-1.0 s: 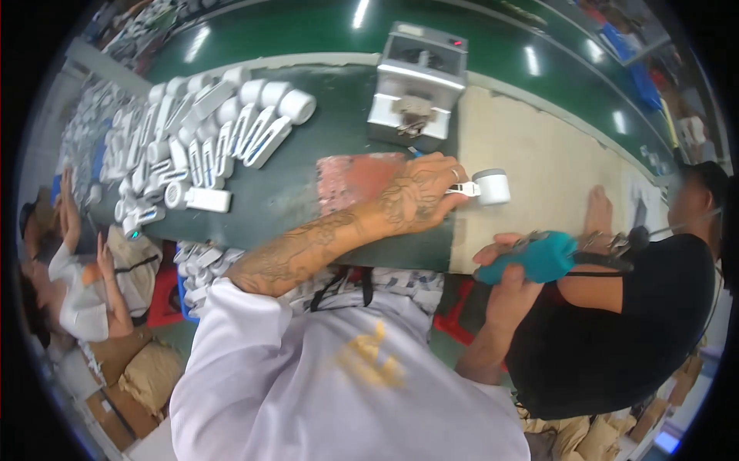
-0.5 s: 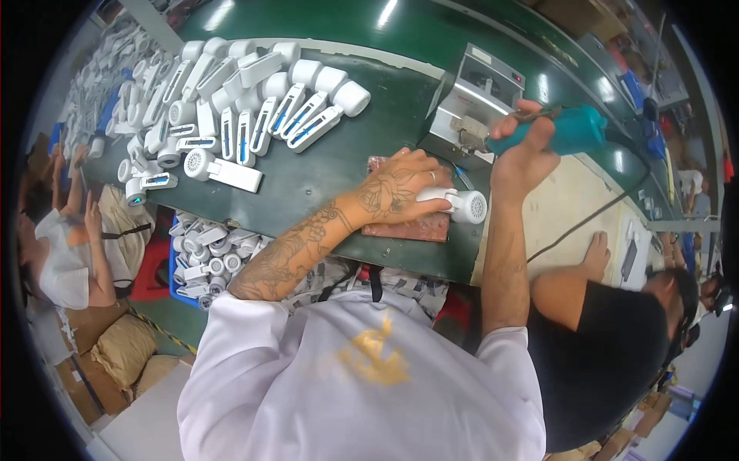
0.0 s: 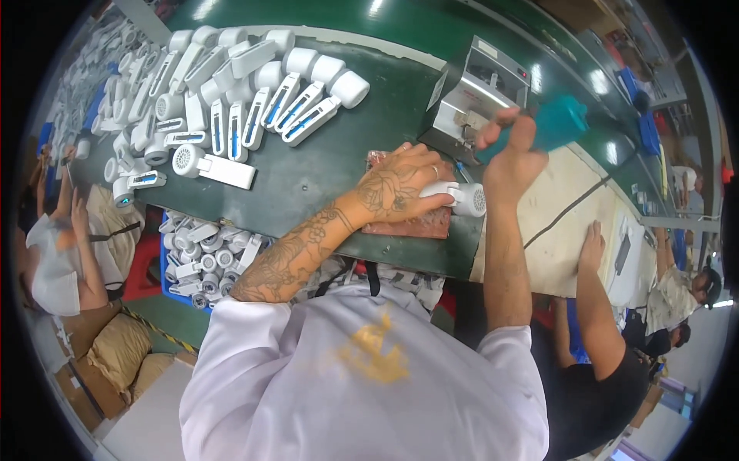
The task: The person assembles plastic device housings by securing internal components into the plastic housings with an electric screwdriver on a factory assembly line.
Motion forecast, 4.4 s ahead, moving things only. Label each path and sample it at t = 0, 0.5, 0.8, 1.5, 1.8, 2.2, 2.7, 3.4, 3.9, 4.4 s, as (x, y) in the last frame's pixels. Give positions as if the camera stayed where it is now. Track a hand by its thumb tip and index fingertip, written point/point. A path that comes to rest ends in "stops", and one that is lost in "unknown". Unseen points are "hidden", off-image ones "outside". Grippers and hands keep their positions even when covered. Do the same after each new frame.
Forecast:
teal electric screwdriver: (537, 130) (531, 163) (526, 158) (531, 123) (537, 182) (532, 196) (529, 193) (561, 291) (567, 192) (536, 158)
left hand: (448, 202)/(447, 181) (450, 203)/(445, 182) (449, 201)/(441, 180) (445, 192)/(443, 181) (446, 192)/(444, 180) (446, 197)/(445, 184) (443, 194)/(448, 178) (129, 140)/(117, 133) (164, 117)/(162, 123) (347, 160)/(334, 176)
right hand: (526, 114)/(503, 116) (524, 152)/(501, 149) (519, 151)/(497, 150) (525, 107)/(507, 107) (542, 171)/(510, 152) (528, 187)/(502, 169) (521, 188)/(498, 178) (564, 267)/(540, 241) (516, 167)/(524, 154) (506, 163)/(528, 152)

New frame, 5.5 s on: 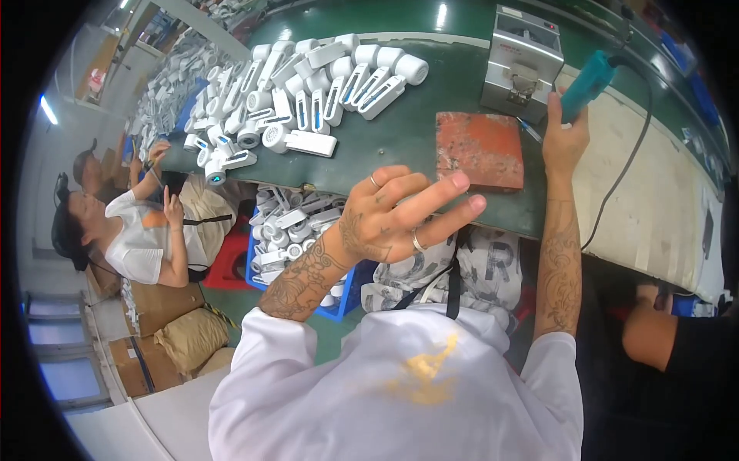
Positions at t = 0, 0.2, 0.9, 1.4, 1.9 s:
teal electric screwdriver: (585, 88) (581, 87) (570, 99) (575, 72) (575, 72)
left hand: (438, 211)/(475, 201) (435, 197)/(462, 194) (409, 142)/(392, 151) (391, 145)/(389, 149) (494, 201)/(491, 180)
right hand: (553, 94)/(561, 92) (551, 96)/(561, 93) (589, 118)/(584, 130) (595, 151)/(581, 161) (493, 163)/(501, 152)

